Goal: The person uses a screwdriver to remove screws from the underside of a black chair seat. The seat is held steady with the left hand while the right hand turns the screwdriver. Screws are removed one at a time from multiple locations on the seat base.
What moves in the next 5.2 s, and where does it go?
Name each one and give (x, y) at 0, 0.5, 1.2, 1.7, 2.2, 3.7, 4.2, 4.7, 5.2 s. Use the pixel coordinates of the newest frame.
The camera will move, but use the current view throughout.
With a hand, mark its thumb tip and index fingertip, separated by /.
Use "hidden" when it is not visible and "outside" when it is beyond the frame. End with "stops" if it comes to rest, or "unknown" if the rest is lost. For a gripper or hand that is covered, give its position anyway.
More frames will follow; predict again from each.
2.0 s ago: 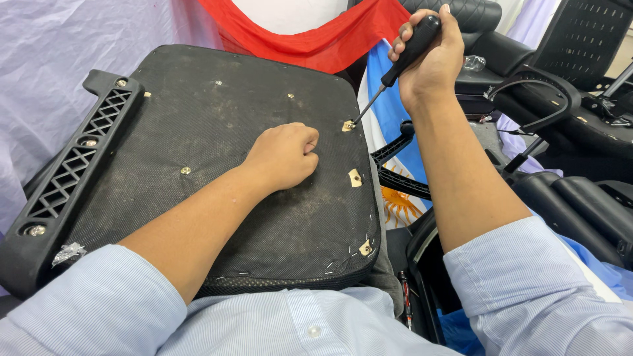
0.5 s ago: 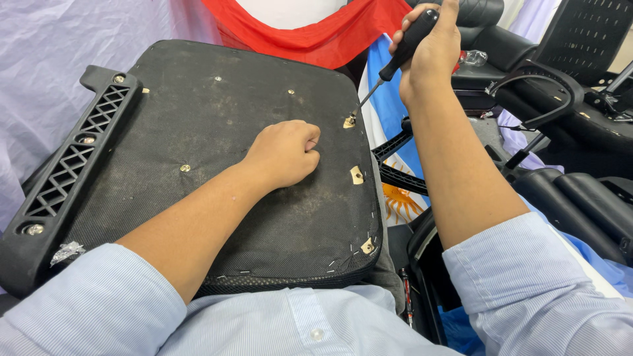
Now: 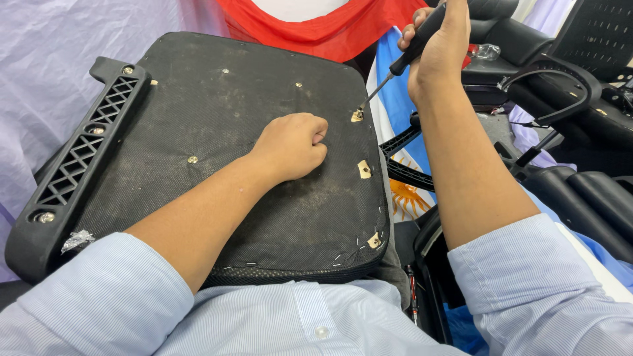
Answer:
black-handled screwdriver: (405, 58) (403, 56) (406, 53) (406, 57) (398, 51) (420, 61) (389, 60) (379, 63) (349, 99)
small metal screw: (359, 111) (358, 112) (360, 112) (362, 113) (363, 112) (366, 112) (330, 119) hidden hidden
left hand: (315, 147)/(307, 146) (315, 147)/(307, 145) (315, 146)/(306, 145) (315, 146)/(307, 146) (316, 147)/(307, 145) (314, 147)/(305, 146) (343, 134)/(318, 109) (315, 115)/(309, 114) (289, 110)/(292, 116)
right hand: outside/(439, 13) outside/(430, 6) outside/(432, 8) outside/(428, 12) outside/(419, 2) outside/(457, 19) outside/(430, 18) outside/(423, 19) (430, 13)/(384, 36)

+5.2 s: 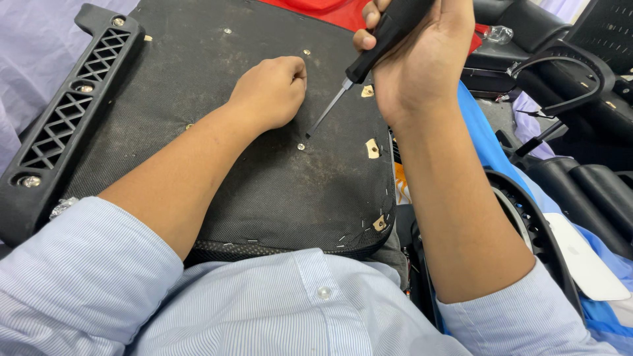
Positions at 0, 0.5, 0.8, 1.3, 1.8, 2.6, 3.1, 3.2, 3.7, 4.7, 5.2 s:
black-handled screwdriver: (363, 64) (360, 69) (360, 73) (352, 82) (348, 83) (337, 70) (343, 60) (344, 60) (344, 69) (337, 66) (351, 74)
left hand: (297, 77)/(299, 85) (298, 82)/(300, 92) (299, 87)/(301, 98) (300, 92)/(301, 103) (297, 95)/(299, 103) (292, 103)/(295, 111) stops
right hand: outside outside outside outside/(384, 15) outside/(383, 20) outside/(359, 9) outside outside outside outside outside/(383, 15)

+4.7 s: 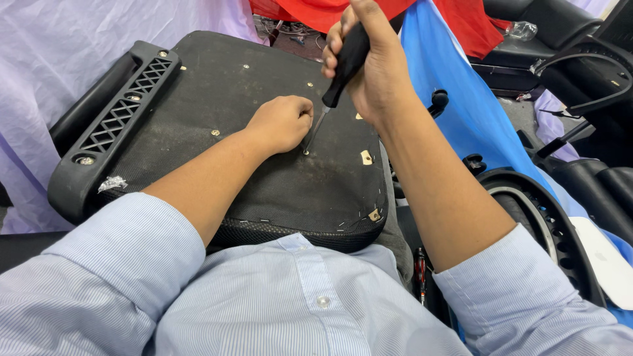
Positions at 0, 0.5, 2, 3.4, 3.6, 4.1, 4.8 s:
black-handled screwdriver: (337, 86) (350, 92) (350, 90) (338, 82) (336, 84) (340, 85) (346, 85)
right hand: outside/(349, 28) (384, 12)/(375, 42) (395, 16)/(378, 38) (369, 6)/(358, 25) (370, 0)/(350, 19) (371, 4)/(356, 24) (386, 6)/(361, 18)

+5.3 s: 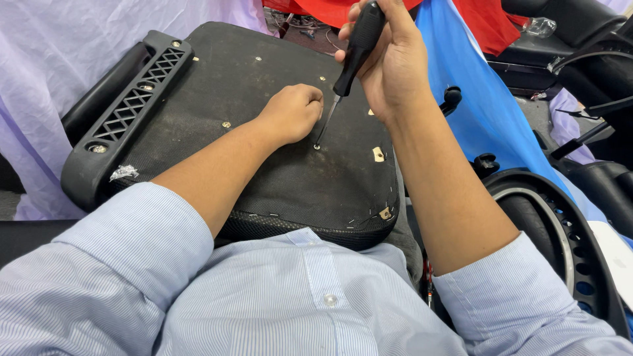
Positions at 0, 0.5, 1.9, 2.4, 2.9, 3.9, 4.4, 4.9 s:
right hand: outside/(367, 14) outside/(379, 24) outside/(373, 13) (384, 0)/(364, 12) outside/(375, 24) outside/(368, 24) outside/(346, 8) outside/(369, 19)

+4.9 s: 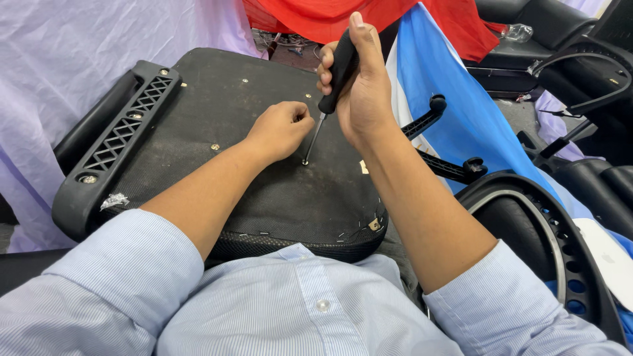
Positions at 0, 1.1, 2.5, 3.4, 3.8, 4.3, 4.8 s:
left hand: (309, 121)/(303, 130) (329, 138)/(299, 142) (321, 135)/(303, 142) (320, 138)/(301, 144) (320, 138)/(301, 144) (314, 139)/(301, 141) (320, 106)/(295, 104)
right hand: (365, 20)/(347, 42) (370, 18)/(344, 40) (371, 17)/(343, 29) (373, 20)/(350, 31) (361, 19)/(349, 37) (381, 20)/(349, 37) (374, 17)/(349, 38)

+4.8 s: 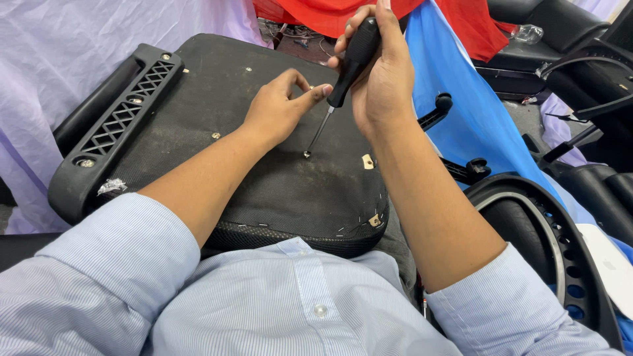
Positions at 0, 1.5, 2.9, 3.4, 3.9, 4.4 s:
left hand: (327, 96)/(301, 93) (313, 133)/(299, 134) (319, 134)/(301, 139) stops
right hand: (388, 2)/(361, 23) (374, 4)/(366, 29) outside/(340, 24) (366, 2)/(342, 26) outside/(350, 20) outside/(339, 11)

